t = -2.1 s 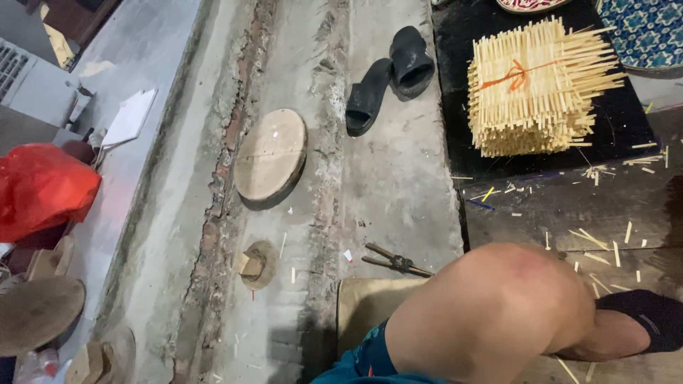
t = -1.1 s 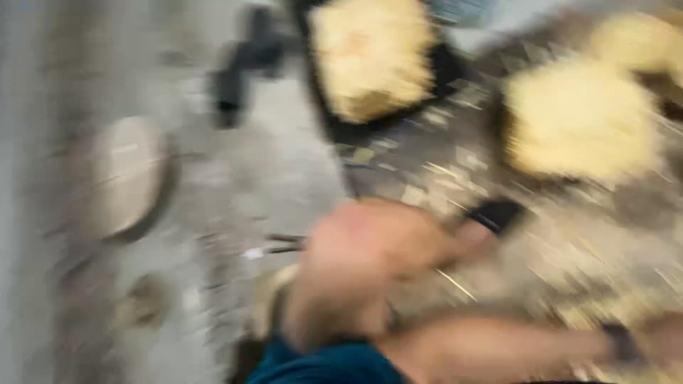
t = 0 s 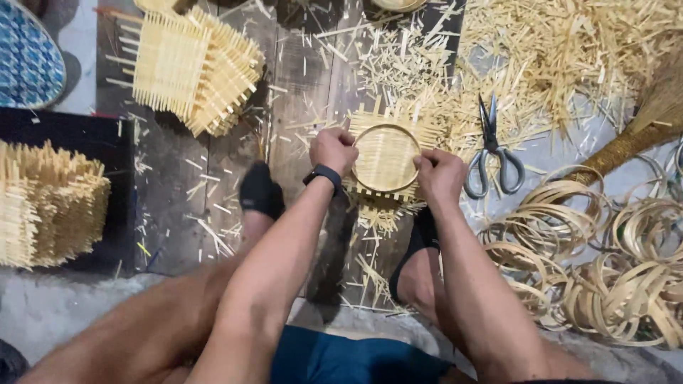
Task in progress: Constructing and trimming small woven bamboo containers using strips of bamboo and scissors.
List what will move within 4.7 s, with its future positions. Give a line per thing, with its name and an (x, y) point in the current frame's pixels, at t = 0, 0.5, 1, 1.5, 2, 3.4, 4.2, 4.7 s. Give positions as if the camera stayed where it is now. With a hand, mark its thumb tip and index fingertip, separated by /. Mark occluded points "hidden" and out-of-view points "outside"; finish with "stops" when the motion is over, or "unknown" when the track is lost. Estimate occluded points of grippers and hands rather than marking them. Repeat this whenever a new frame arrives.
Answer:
large metal scissors: (492, 153) (492, 153) (492, 153) (492, 153) (492, 153) (494, 159) (455, 165) (441, 159)
round wooden mold with block handle: hidden hidden hidden hidden hidden (379, 158) (390, 139) (394, 148)
woven bamboo mat: (386, 156) (386, 156) (397, 167) (396, 167) (388, 166) hidden hidden hidden
thin bamboo ring: (385, 158) (388, 158) (396, 172) (394, 171) (387, 168) hidden hidden hidden
left hand: (353, 149)/(352, 144) (357, 148)/(351, 143) (393, 144)/(392, 135) (398, 126)/(393, 125) (389, 131)/(382, 136) (372, 184)/(371, 155) (402, 171)/(381, 120) (411, 165)/(395, 121)
right hand: (419, 159)/(425, 153) (417, 159)/(423, 157) (397, 180)/(397, 191) (394, 185)/(395, 193) (414, 143)/(417, 151) (481, 178)/(511, 163) (450, 186)/(473, 178) (448, 177)/(470, 166)

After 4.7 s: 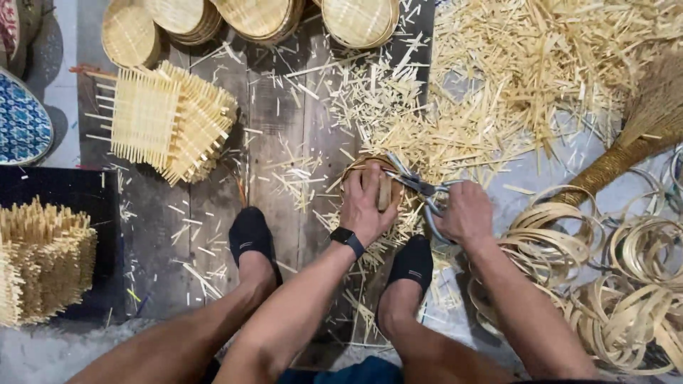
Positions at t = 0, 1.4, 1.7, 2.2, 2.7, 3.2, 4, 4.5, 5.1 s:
large metal scissors: (424, 192) (441, 190) (444, 201) (440, 200) (439, 196) (437, 193) (497, 177) stops
round wooden mold with block handle: (374, 186) (387, 185) (389, 195) (382, 190) (384, 190) (387, 190) (381, 194) (389, 206) (382, 194)
left hand: (393, 201)/(372, 159) (389, 214)/(385, 171) (392, 212)/(383, 167) (392, 207)/(377, 167) (379, 208)/(390, 169) (398, 210)/(394, 174) (373, 163)/(364, 160) (391, 171)/(390, 169) (361, 203)/(366, 203)
right hand: (435, 207)/(457, 195) (459, 204)/(468, 194) (458, 207)/(468, 196) (450, 213)/(465, 204) (442, 209)/(462, 195) (443, 210)/(464, 196) (482, 198)/(512, 187) (412, 200)/(415, 204) (409, 214)/(406, 217)

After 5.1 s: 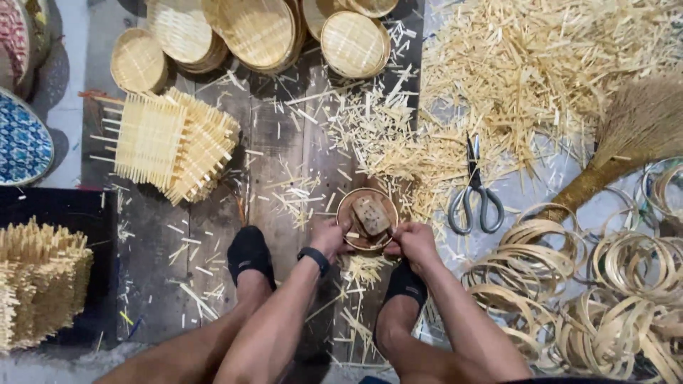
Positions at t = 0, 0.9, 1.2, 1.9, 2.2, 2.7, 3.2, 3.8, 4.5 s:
round wooden mold with block handle: (368, 218) (383, 229) (397, 241) (378, 228) (363, 211) (363, 211) hidden hidden hidden
woven bamboo mat: hidden (383, 208) (357, 223) hidden hidden hidden hidden hidden hidden
woven bamboo mat: (147, 140) (147, 140) (147, 140) (147, 140) (147, 140) (253, 171) (364, 204) stops
left hand: (348, 227)/(352, 227) (373, 209)/(373, 198) (350, 191)/(353, 190) (363, 205)/(363, 214) (296, 174)/(280, 164) (72, 145)/(62, 128) (345, 247)/(351, 224) (336, 208)/(327, 205) (308, 183)/(295, 170)
right hand: (394, 237)/(391, 240) (378, 234)/(393, 223) (407, 238)/(403, 231) (411, 232)/(396, 222) (393, 228)/(391, 222) (399, 224)/(392, 225) (387, 216)/(392, 216) (394, 215)/(404, 208) (563, 300)/(585, 300)

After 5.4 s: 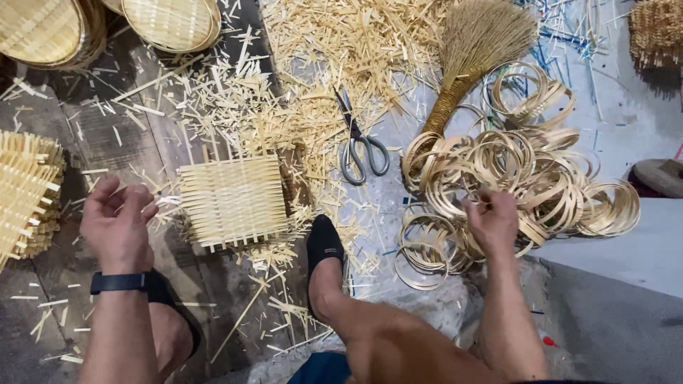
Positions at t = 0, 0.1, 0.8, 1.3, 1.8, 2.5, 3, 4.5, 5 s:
thin bamboo ring: hidden hidden hidden (488, 210) (507, 172) (286, 267) (261, 230) (231, 199) (237, 199)
left hand: (140, 190)/(116, 182) (141, 190)/(117, 181) (158, 188)/(135, 174) (153, 191)/(136, 177) (322, 186)/(318, 163) (247, 179)/(267, 222) (205, 182)/(222, 196) (193, 206)/(190, 200) (203, 207)/(195, 199)
right hand: (470, 200)/(485, 193) (466, 201)/(481, 193) (518, 200)/(530, 202) (483, 196)/(482, 199) (504, 174)/(516, 169) (271, 231)/(260, 223) (303, 177)/(293, 198) (265, 193)/(269, 185) (267, 193)/(273, 188)

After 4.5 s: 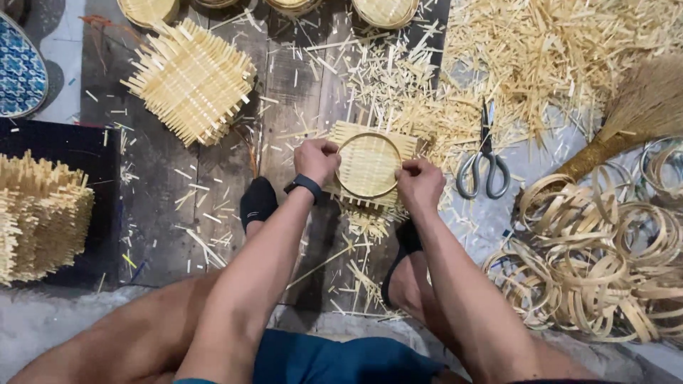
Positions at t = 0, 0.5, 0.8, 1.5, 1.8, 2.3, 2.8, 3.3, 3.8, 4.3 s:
large metal scissors: (485, 157) (485, 157) (485, 157) (485, 157) (485, 157) (485, 157) (485, 157) (485, 157) (470, 170) (417, 178)
round wooden mold with block handle: hidden hidden hidden hidden hidden hidden hidden (356, 166) (375, 155) (376, 163)
woven bamboo mat: (370, 163) (370, 163) (370, 163) (382, 177) (384, 163) (375, 171) (379, 168) hidden hidden hidden
thin bamboo ring: (368, 164) (370, 167) (371, 166) (377, 181) (379, 166) (373, 173) hidden hidden hidden hidden
left hand: (337, 156)/(336, 150) (340, 161)/(336, 151) (340, 161)/(337, 152) (375, 143)/(375, 140) (374, 135)/(375, 133) (373, 137)/(368, 138) (376, 152)/(373, 142) (345, 202)/(348, 190) (381, 180)/(385, 150) (385, 184)/(379, 142)
right hand: (400, 172)/(405, 167) (400, 173)/(405, 171) (401, 177)/(404, 175) (360, 198)/(357, 208) (361, 195)/(358, 205) (395, 154)/(398, 162) (491, 123)/(484, 143) (470, 204)/(484, 198) (446, 201)/(451, 197) (425, 196)/(443, 187)

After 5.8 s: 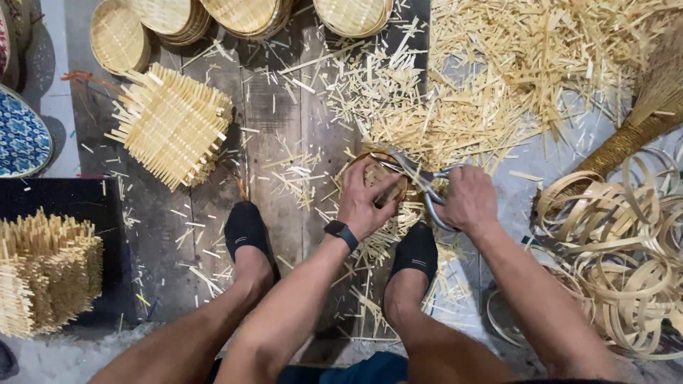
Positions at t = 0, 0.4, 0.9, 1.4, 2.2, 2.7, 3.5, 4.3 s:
large metal scissors: (423, 181) (419, 182) (431, 183) (438, 183) (492, 168) stops
round wooden mold with block handle: (377, 180) (376, 181) (372, 183) (375, 184) (380, 196) (379, 203) (382, 200) (407, 210)
left hand: (389, 202)/(393, 175) (392, 202)/(371, 159) (383, 202)/(376, 167) (385, 211)/(394, 177) (373, 165)/(362, 155) (377, 169)/(377, 167) (354, 199)/(355, 196) (330, 155)/(332, 166)
right hand: (431, 196)/(457, 180) (432, 195)/(455, 179) (439, 192)/(460, 180) (445, 195)/(466, 184) (459, 194)/(478, 176) (403, 194)/(407, 194) (405, 201)/(402, 212) (424, 208)/(419, 199)

